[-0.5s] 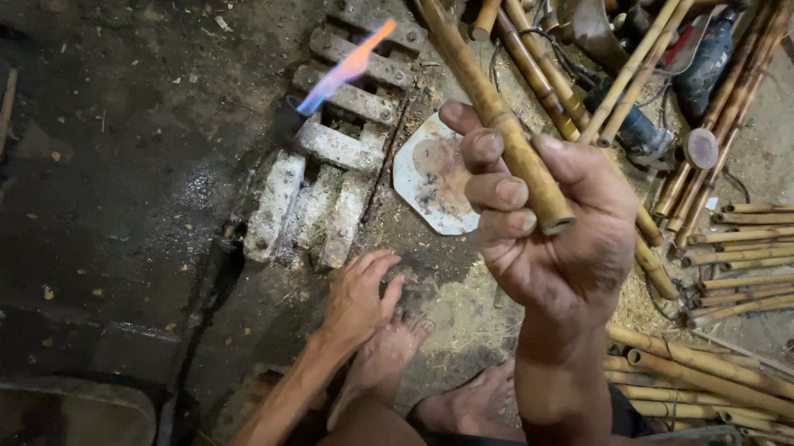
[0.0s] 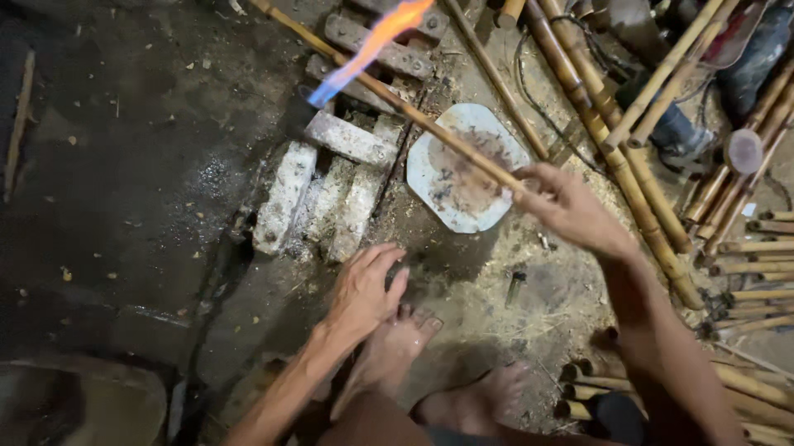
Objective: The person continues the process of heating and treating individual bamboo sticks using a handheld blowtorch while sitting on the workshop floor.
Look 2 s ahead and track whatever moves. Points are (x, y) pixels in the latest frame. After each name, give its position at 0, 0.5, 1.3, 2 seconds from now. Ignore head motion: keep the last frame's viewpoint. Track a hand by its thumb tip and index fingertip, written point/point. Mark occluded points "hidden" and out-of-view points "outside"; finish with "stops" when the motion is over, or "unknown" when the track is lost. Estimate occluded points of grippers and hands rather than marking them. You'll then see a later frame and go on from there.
scorched yellow-brown bamboo stick: (391, 98) (402, 82) (451, 109) (469, 119)
left hand: (404, 272)/(404, 256) (420, 260)/(420, 245) (415, 266)/(414, 249) (401, 282)/(402, 261)
right hand: (522, 210)/(513, 192) (542, 167)/(539, 162) (480, 189)/(465, 163) (542, 127)/(439, 116)

